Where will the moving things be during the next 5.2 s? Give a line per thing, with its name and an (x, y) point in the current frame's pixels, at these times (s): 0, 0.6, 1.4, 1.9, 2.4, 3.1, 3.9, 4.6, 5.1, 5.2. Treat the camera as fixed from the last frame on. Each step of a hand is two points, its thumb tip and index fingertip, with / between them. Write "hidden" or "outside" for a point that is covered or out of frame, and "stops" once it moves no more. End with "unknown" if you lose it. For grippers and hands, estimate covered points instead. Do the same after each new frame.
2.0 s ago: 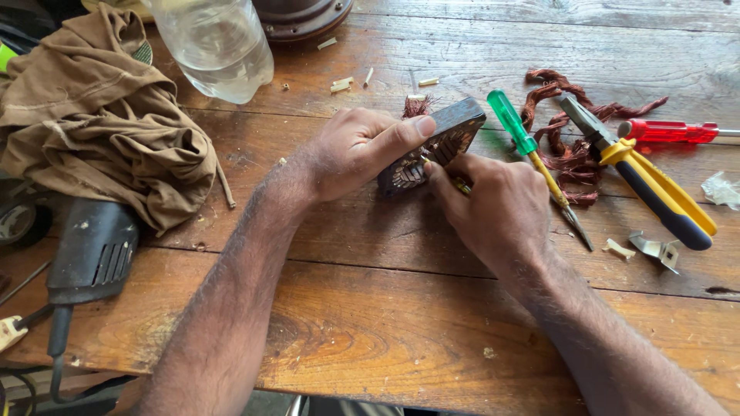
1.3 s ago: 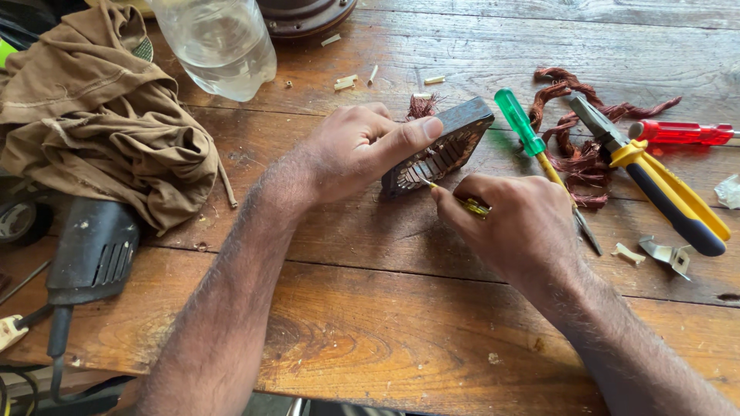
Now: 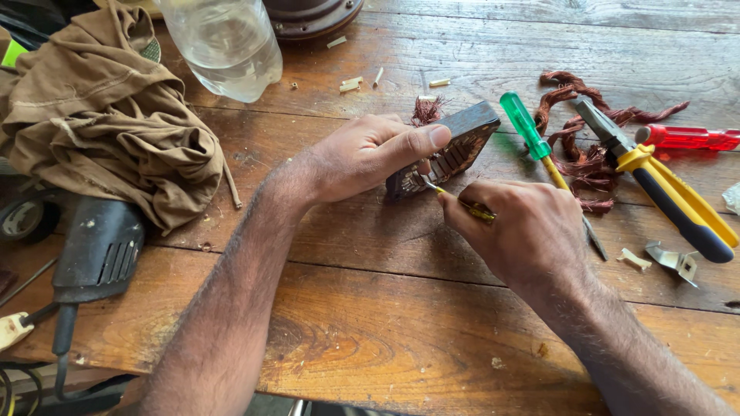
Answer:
square metal motor stator with copper windings: (446, 148) (452, 152) (439, 155) (417, 185) (423, 176) (443, 156) (442, 157) (442, 156) (431, 153) (432, 152)
small yellow tester screwdriver: (474, 208) (440, 192) (446, 272) hidden hidden (481, 213) (463, 209) (436, 185) (454, 190) (457, 189)
left hand: (437, 135)/(423, 171) (444, 141)/(425, 172) (428, 145)/(423, 186) (392, 167)/(403, 182) (412, 159)/(426, 175) (431, 143)/(404, 167) (429, 145)/(413, 178) (430, 147)/(382, 182) stops
right hand: (441, 207)/(461, 208) (445, 198)/(457, 234) (425, 278)/(436, 272) unknown

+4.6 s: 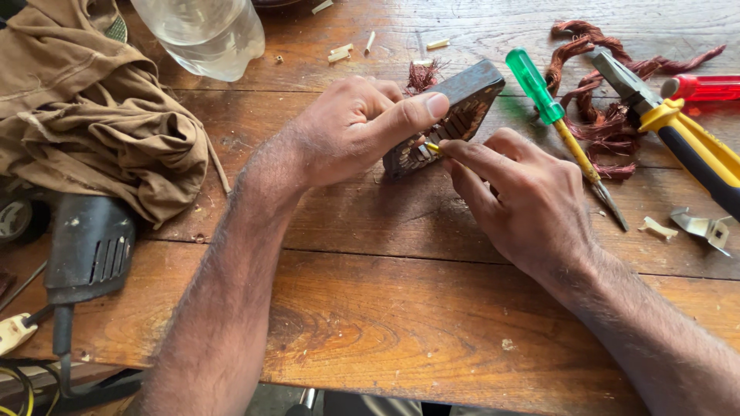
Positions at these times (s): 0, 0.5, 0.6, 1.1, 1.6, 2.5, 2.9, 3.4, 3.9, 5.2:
small yellow tester screwdriver: (444, 154) (463, 158) (468, 157) (470, 171) (469, 167) (473, 170) (472, 171) (470, 171) (468, 170) (432, 140)
left hand: (435, 108)/(383, 154) (439, 105)/(381, 158) (437, 103)/(383, 157) (436, 104)/(409, 132) (431, 106)/(425, 134) (432, 100)/(416, 129) (433, 100)/(417, 127) (433, 100)/(406, 134) (433, 99)/(392, 138) (427, 93)/(405, 131)
right hand: (452, 171)/(444, 143) (441, 154)/(438, 136) (438, 151)/(438, 135) (451, 174)/(446, 149) (453, 170)/(449, 145) (450, 171)/(447, 146) (452, 174)/(449, 148) (449, 173)/(443, 149) (448, 174)/(442, 148) (448, 154)/(442, 136)

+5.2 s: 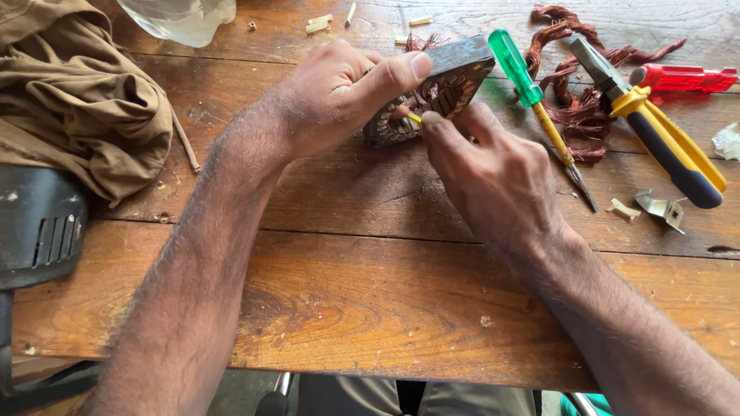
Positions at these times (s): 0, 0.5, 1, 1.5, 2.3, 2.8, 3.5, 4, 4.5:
square metal motor stator with copper windings: (434, 91) (429, 92) (424, 99) (426, 96) (427, 95) (445, 79) (435, 73) (428, 80) (418, 74)
small yellow tester screwdriver: (419, 119) (423, 107) (496, 130) (457, 155) (498, 136) (471, 151) (435, 132) (471, 139) (449, 137)
left hand: (420, 67)/(393, 109) (418, 73)/(401, 104) (401, 108)/(400, 94) (409, 104)/(407, 93) (400, 68)/(393, 62) (439, 125)/(475, 32) (420, 105)/(465, 28) (427, 111)/(470, 30) (399, 126)/(382, 24)
right hand: (434, 134)/(429, 115) (438, 130)/(431, 111) (463, 121)/(474, 98) (438, 156)/(431, 122) (469, 140)/(469, 115) (457, 159)/(456, 137) (441, 157)/(438, 132) (444, 142)/(449, 121) (431, 143)/(437, 114)

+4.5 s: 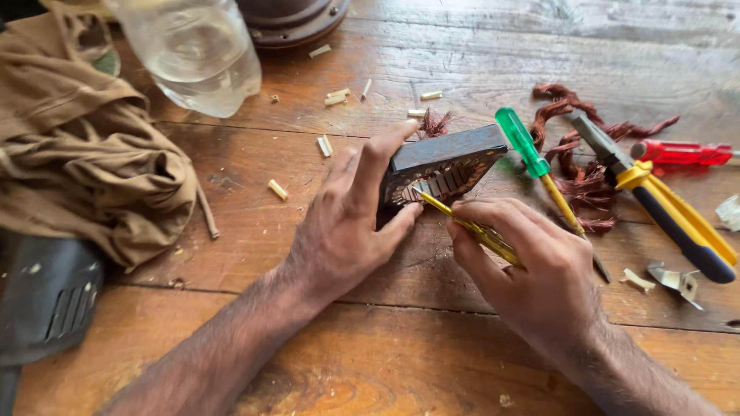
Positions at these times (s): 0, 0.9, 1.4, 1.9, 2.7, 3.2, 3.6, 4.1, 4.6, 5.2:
square metal motor stator with copper windings: (443, 168) (443, 166) (440, 166) (439, 168) (441, 170) (445, 166) (449, 160) (447, 161) (442, 168) (459, 186)
small yellow tester screwdriver: (474, 228) (467, 244) (473, 238) (470, 242) (433, 228) (456, 251) (444, 229) (503, 212) (482, 254) (438, 243)
left hand: (421, 211)/(410, 125) (423, 214)/(407, 115) (419, 212)/(400, 113) (420, 212)/(396, 116) (417, 212)/(398, 116) (417, 214)/(405, 139) (427, 212)/(410, 147) (426, 212)/(411, 145) (420, 202)/(412, 148) (416, 222)/(422, 159)
right hand: (456, 233)/(461, 205) (451, 258)/(453, 225) (454, 241)/(457, 216) (453, 250)/(455, 222) (443, 272)/(442, 240) (448, 280)/(446, 258) (449, 270)/(453, 238) (474, 223)/(489, 200) (456, 247)/(462, 213) (435, 244)/(425, 211)

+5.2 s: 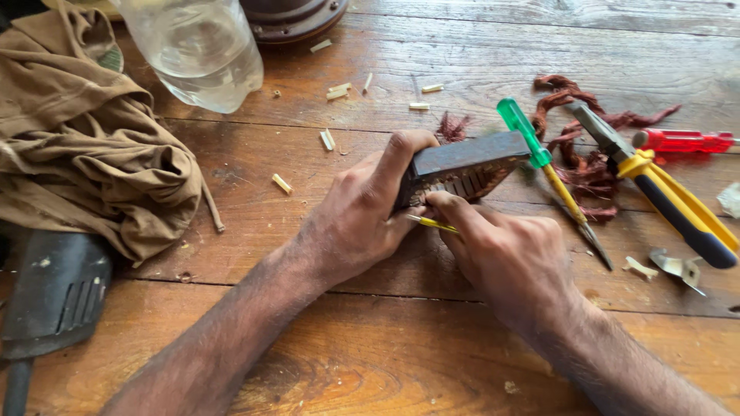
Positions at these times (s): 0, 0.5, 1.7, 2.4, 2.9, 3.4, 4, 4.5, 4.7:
square metal motor stator with copper windings: (465, 169) (449, 181) (457, 175) (456, 171) (457, 177) stops
small yellow tester screwdriver: (444, 226) (414, 233) (478, 241) (503, 235) (497, 215) (493, 239) (496, 242) (502, 219) (467, 233)
left hand: (423, 206)/(429, 142) (400, 214)/(413, 155) (432, 216)/(436, 123) (439, 207)/(429, 163) (436, 213)/(427, 145) (440, 213)/(429, 133) (440, 217)/(429, 131) (441, 222)/(430, 128) (432, 228)/(428, 128)
right hand: (441, 228)/(431, 196) (453, 230)/(449, 218) (458, 239)/(468, 217) (480, 209)/(482, 193) (487, 231)/(482, 194) (486, 254)/(477, 218) (483, 253)/(472, 221) (490, 231)/(485, 201) (453, 241)/(454, 200)

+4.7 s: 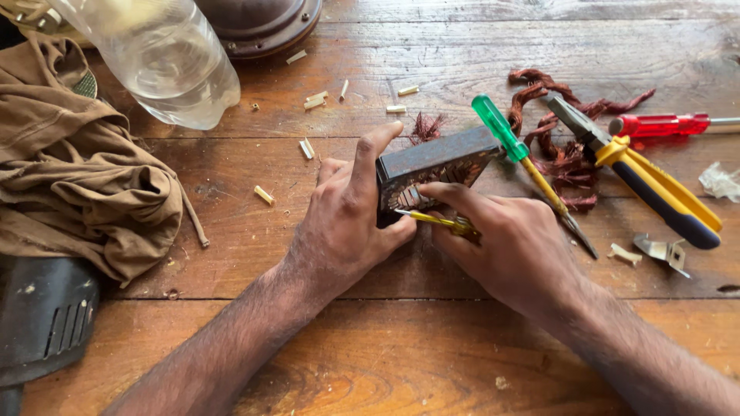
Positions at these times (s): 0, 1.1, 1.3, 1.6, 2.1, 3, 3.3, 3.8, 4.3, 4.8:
small yellow tester screwdriver: (446, 223) (421, 218) (445, 217) (458, 215) (467, 213) (446, 222) (436, 222) (415, 221) (416, 207) (445, 207)
left hand: (412, 221)/(396, 120) (408, 222)/(393, 128) (415, 221)/(397, 150) (416, 200)/(407, 190) (419, 192)/(409, 181) (426, 184)/(405, 149) (413, 212)/(404, 146) (396, 221)/(403, 135) (401, 219)/(398, 154) (406, 223)/(407, 200)
right hand: (433, 233)/(431, 191) (424, 211)/(438, 192) (427, 219)/(441, 191) (433, 219)/(448, 188) (445, 221)/(456, 185) (428, 233)/(422, 191) (422, 231)/(422, 199) (412, 222)/(427, 195) (414, 204)/(437, 183) (430, 214)/(451, 191)

